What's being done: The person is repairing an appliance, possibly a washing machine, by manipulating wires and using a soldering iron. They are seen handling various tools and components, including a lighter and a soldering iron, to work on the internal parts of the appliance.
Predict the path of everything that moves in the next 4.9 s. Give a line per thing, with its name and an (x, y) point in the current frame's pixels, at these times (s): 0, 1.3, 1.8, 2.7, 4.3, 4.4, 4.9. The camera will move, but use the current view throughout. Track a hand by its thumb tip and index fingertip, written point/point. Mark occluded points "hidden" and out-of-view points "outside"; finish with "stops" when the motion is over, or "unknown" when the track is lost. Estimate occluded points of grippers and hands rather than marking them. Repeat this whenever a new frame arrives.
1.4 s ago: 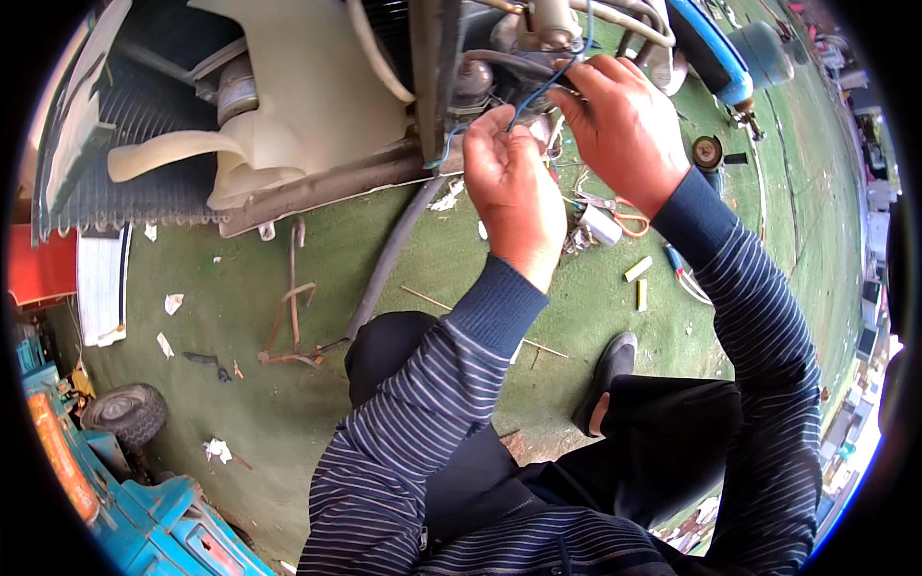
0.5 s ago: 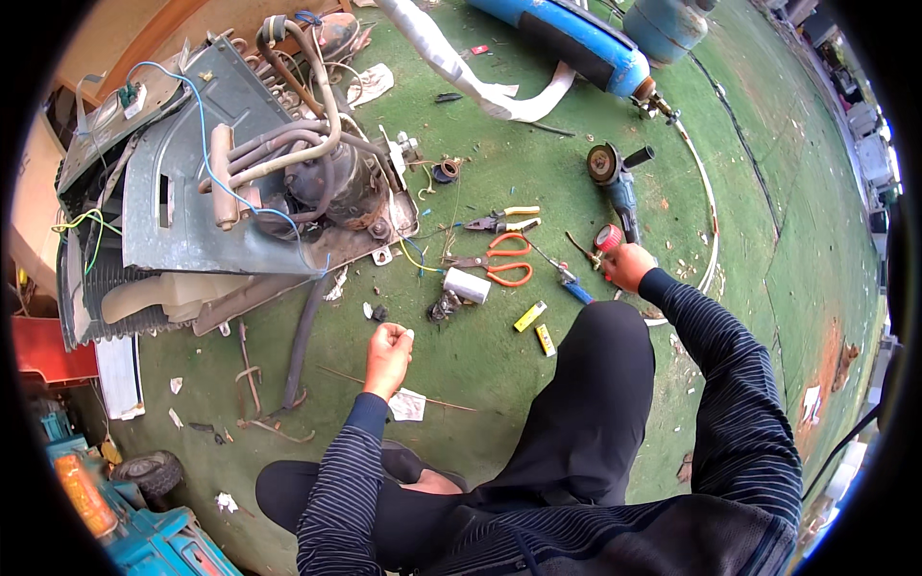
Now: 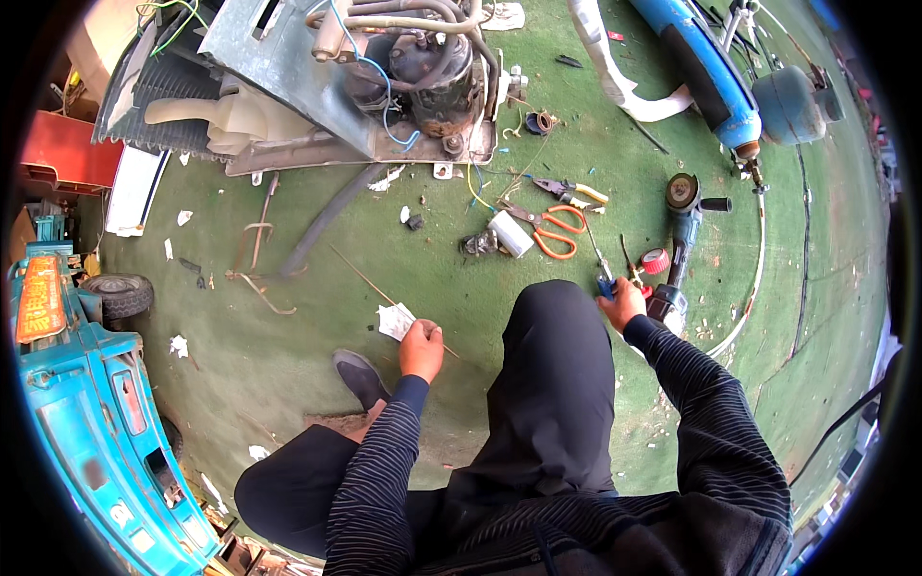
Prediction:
gas torch with blue handle: (605, 279) (676, 194) (650, 193) (511, 245) (487, 232) (487, 234) (473, 244)
yellow lighter: (556, 291) (556, 291) (556, 291) (461, 259) (401, 166) (400, 167) (387, 181)
left hand: (439, 329)/(435, 328) (530, 317)/(521, 314) (557, 335)/(558, 321) (470, 263)/(463, 249) (418, 166)/(425, 167) (417, 165)/(422, 170) (375, 155)/(402, 195)
right hand: (600, 299)/(616, 293) (652, 181)/(645, 216) (618, 183)/(613, 205) (500, 263)/(501, 277) (486, 247)/(479, 259) (486, 248)/(479, 261) (466, 258)/(459, 268)

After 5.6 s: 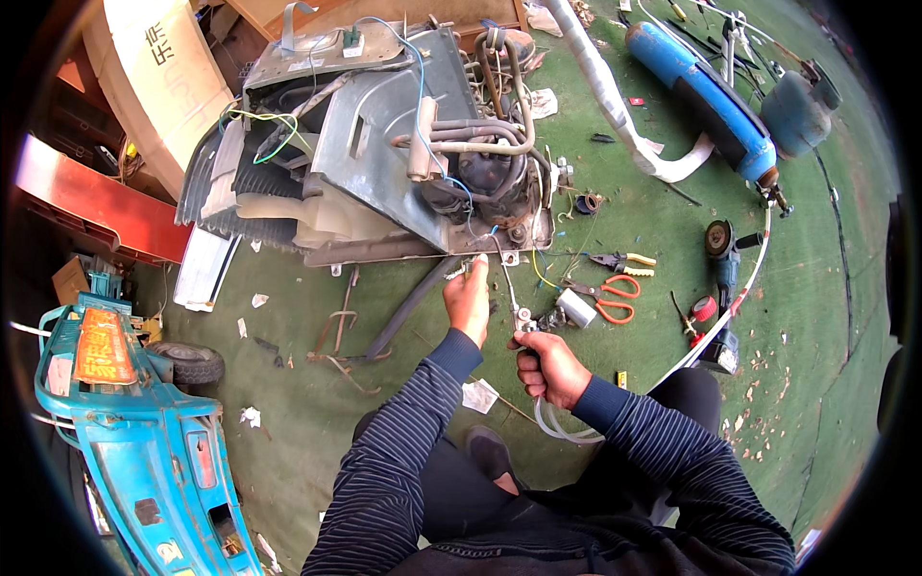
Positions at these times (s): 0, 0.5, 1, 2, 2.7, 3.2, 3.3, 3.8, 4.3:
gas torch with blue handle: (524, 324) (520, 322) (518, 316) (547, 269) (507, 231) (510, 229) (505, 233) (507, 234) (514, 242)
yellow lighter: (467, 269) (457, 270) (495, 314) (536, 371) (564, 376) stops
thin copper brazing rod: (483, 384) (483, 384) (483, 384) (483, 384) (483, 384) (475, 374) (467, 375) (338, 310) (326, 213)
left hand: (480, 257)/(478, 287) (468, 260)/(468, 279) (526, 310)/(512, 300) (543, 368)/(535, 372) (478, 392)/(471, 395) (481, 374)/(478, 383) (472, 375)/(469, 382) (349, 298)/(346, 294) (353, 255)/(353, 242)
right hand: (519, 337)/(516, 349) (514, 335)/(511, 346) (513, 336)/(524, 343) (544, 276)/(542, 286) (496, 240)/(507, 251) (505, 242)/(512, 252) (500, 244)/(505, 255) (501, 245)/(507, 251) (505, 251)/(505, 263)

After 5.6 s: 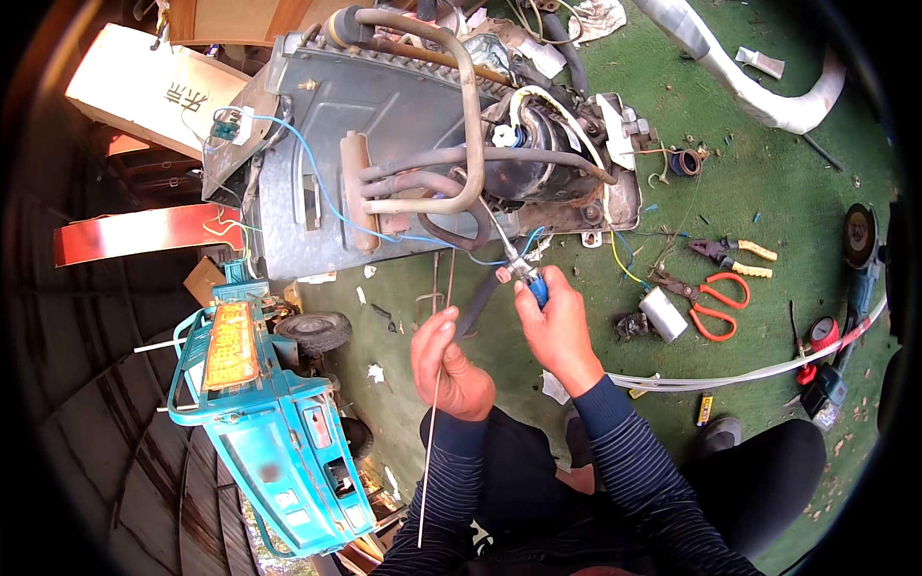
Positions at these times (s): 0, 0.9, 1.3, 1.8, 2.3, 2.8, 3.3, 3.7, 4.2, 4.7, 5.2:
thin copper brazing rod: (438, 377) (435, 391) (435, 391) (438, 387) (441, 388) (446, 393) (447, 397) (453, 389) stops
left hand: (451, 342)/(446, 326) (448, 342)/(443, 323) (452, 336)/(446, 315) (452, 334)/(448, 315) (452, 333)/(449, 314) (457, 333)/(452, 314) (462, 327)/(456, 308) (465, 320)/(460, 308) stops

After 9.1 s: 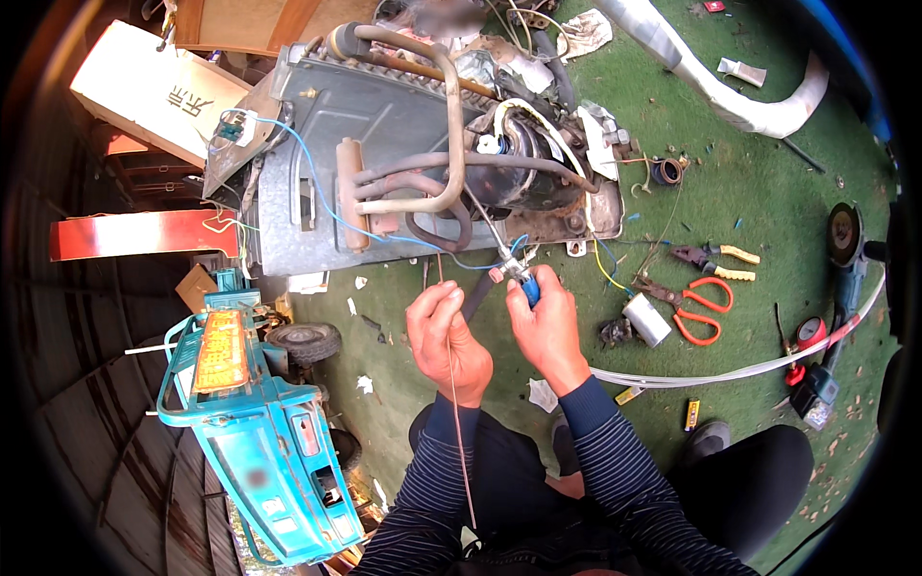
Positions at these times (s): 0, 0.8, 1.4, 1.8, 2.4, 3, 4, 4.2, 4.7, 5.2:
gas torch with blue handle: (521, 274) (517, 275) (515, 273) (517, 271) (517, 271) (523, 275) (642, 310) (751, 233) (859, 387) hidden
thin copper brazing rod: (449, 360) (448, 359) (451, 356) (452, 343) (452, 343) (452, 346) (432, 352) (449, 353) (450, 348) (337, 374)
left hand: (458, 306)/(457, 292) (456, 304)/(452, 283) (458, 302)/(454, 282) (457, 289)/(455, 271) (457, 293)/(455, 275) (456, 295)/(454, 277) (471, 340)/(480, 332) (523, 322)/(530, 319) (598, 301)/(601, 300) (558, 332)/(566, 332)
right hand: (515, 285)/(526, 286) (509, 285)/(523, 289) (508, 283)/(523, 288) (508, 281)/(521, 284) (507, 282)/(519, 285) (514, 285)/(524, 285) (622, 317)/(627, 312) (733, 246)/(719, 244) (854, 380)/(818, 345) unknown

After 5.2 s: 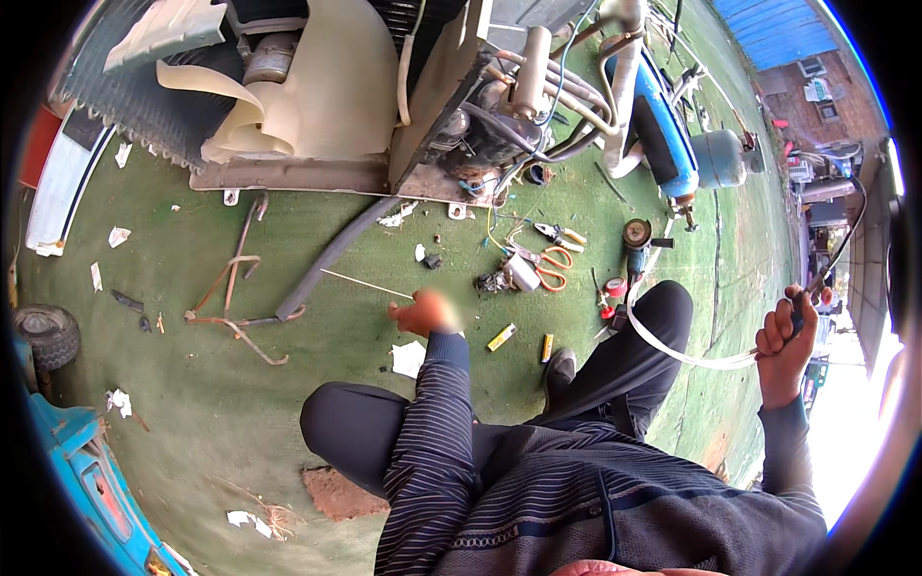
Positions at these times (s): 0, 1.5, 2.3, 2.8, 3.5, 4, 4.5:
gas torch with blue handle: (807, 295) (692, 189) (718, 200) (700, 187) (692, 182) stops
thin copper brazing rod: (401, 295) (659, 245) stops
yellow-handled pliers: (560, 236) (560, 236) (570, 237) (552, 257) (402, 171) (391, 162) (393, 162)
left hand: (410, 293)/(409, 296) (535, 298)/(526, 307) (562, 246)/(569, 257) (534, 283)/(534, 295) (429, 190)/(404, 183) (417, 180)/(395, 172) (420, 179)/(395, 177)
right hand: (804, 295)/(790, 289) (692, 192)/(680, 187) (719, 207)/(707, 197) (702, 193)/(691, 187) (694, 188)/(685, 183) stops

